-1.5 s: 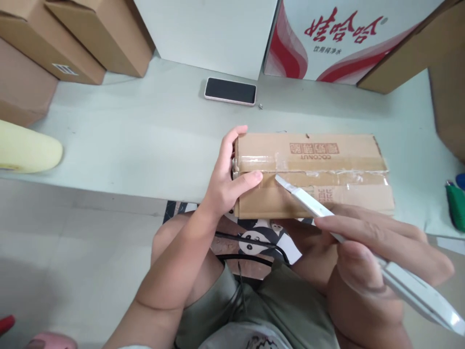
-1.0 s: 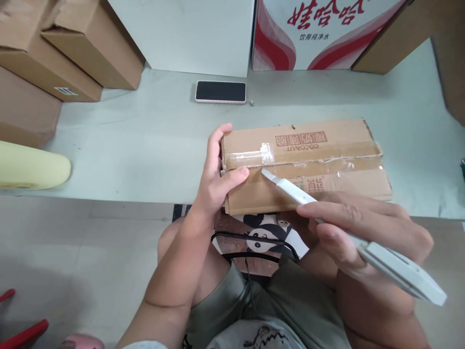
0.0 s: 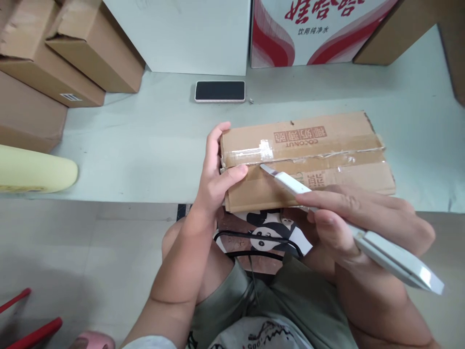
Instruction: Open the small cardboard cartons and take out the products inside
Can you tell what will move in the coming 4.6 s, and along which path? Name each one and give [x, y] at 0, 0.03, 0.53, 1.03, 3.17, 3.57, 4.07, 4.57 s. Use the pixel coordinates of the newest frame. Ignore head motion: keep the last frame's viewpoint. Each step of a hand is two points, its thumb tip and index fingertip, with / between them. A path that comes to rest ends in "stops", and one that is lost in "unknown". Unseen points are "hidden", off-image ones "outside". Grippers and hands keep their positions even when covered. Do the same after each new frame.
taped cardboard carton printed COCONUT: [305, 162] [305, 162] [309, 160] [313, 160] [310, 166] [350, 203] [356, 204] [356, 178]
white utility knife: [345, 225] [344, 225] [352, 223] [369, 216] hidden [352, 145] stops
white Super Meal box with chocolate pictures: hidden hidden hidden hidden [294, 158] [319, 204] [318, 203] [316, 197]
left hand: [248, 171]/[230, 125] [248, 171]/[230, 125] [246, 172]/[229, 125] [245, 171]/[229, 125] [224, 176]/[236, 166] [210, 171]/[255, 174] [226, 201]/[253, 187] [216, 178]/[215, 168]
right hand: [302, 213]/[288, 207] [304, 212]/[289, 206] [310, 207]/[301, 203] [328, 206]/[324, 194] [367, 150]/[365, 156] [414, 242]/[353, 196] [436, 228]/[342, 206] [451, 212]/[344, 191]

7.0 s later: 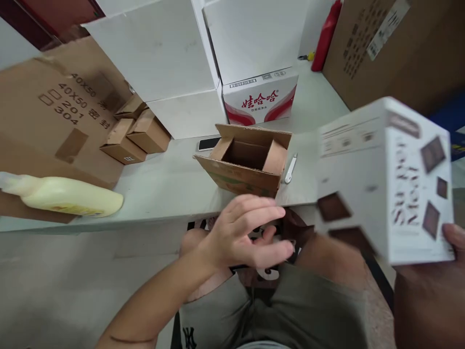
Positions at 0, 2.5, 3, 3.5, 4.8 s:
taped cardboard carton printed COCONUT: [247, 162] hidden [344, 106] [321, 84] [314, 88]
white Super Meal box with chocolate pictures: [385, 184] [276, 96] [276, 96] hidden hidden
narrow plain cardboard carton: [150, 133] [150, 133] [150, 133] [150, 133] [157, 142]
left hand: [264, 233]/[287, 252] [276, 198]/[280, 198] [277, 197]/[279, 200] [278, 197]/[279, 199] [208, 180]/[199, 184]

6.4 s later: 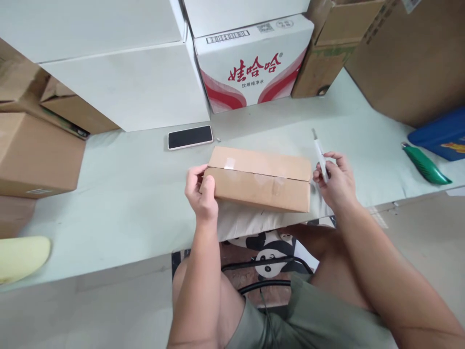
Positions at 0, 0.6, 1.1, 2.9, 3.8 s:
white utility knife: [320, 157] [351, 163] hidden [439, 200] [314, 161]
narrow plain cardboard carton: [259, 180] [268, 185] [287, 200] [289, 198] [268, 178]
left hand: [208, 176]/[208, 168] [217, 177]/[218, 169] [242, 186]/[242, 177] [235, 184]/[237, 171] [219, 184]/[214, 188]
right hand: [322, 164]/[324, 156] [337, 162]/[349, 158] unknown

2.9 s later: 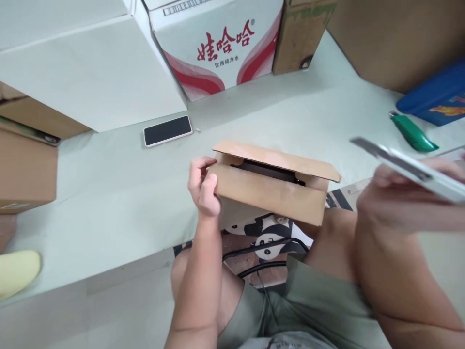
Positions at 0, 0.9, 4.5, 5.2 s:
white utility knife: [414, 170] [299, 145] stops
narrow plain cardboard carton: [270, 184] [248, 167] [235, 186] [251, 181]
white and teal product box: hidden [242, 159] hidden [238, 180]
left hand: [212, 177]/[214, 162] [189, 179]/[190, 183] [240, 188]/[246, 188] [230, 206]/[222, 185]
right hand: outside/[382, 171] [310, 154]/[305, 153] [265, 219]/[266, 150] [272, 217]/[276, 147]

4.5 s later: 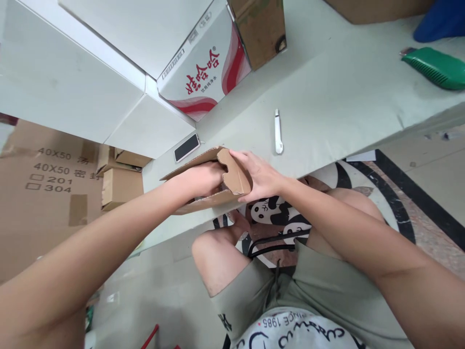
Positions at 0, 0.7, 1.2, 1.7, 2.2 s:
narrow plain cardboard carton: [211, 181] [210, 177] [210, 174] [219, 155] [218, 147]
white and teal product box: hidden [204, 178] [199, 173] [170, 143] [164, 247]
left hand: [220, 182]/[229, 181] [193, 195]/[199, 182] [208, 181]/[189, 174] [155, 153]/[101, 113] [142, 282]/[122, 244]
right hand: [238, 203]/[225, 151] [240, 201]/[229, 148] [239, 199]/[231, 146] [238, 184]/[242, 133] [252, 175]/[253, 148]

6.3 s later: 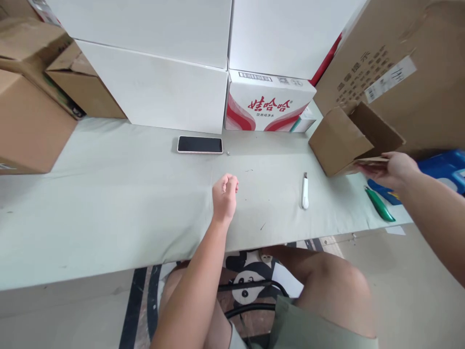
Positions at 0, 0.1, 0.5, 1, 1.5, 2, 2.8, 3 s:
narrow plain cardboard carton: [352, 141] [346, 137] [328, 115] [306, 114] stops
wider cardboard carton with small white mark: [31, 126] [31, 126] [31, 126] [31, 126] [31, 126] [34, 122] [243, 195] [255, 200]
left hand: [235, 178]/[236, 189] [236, 178]/[236, 189] [237, 175]/[238, 186] [229, 175]/[231, 188] [142, 190]/[159, 202] [97, 215]/[114, 221] [162, 180]/[161, 178] [197, 176]/[197, 174]
right hand: [377, 157]/[368, 151] [370, 153]/[363, 146] [349, 117]/[335, 125] [302, 124]/[293, 136] [110, 156]/[106, 150] outside [274, 211]/[274, 206] [301, 206]/[303, 198]

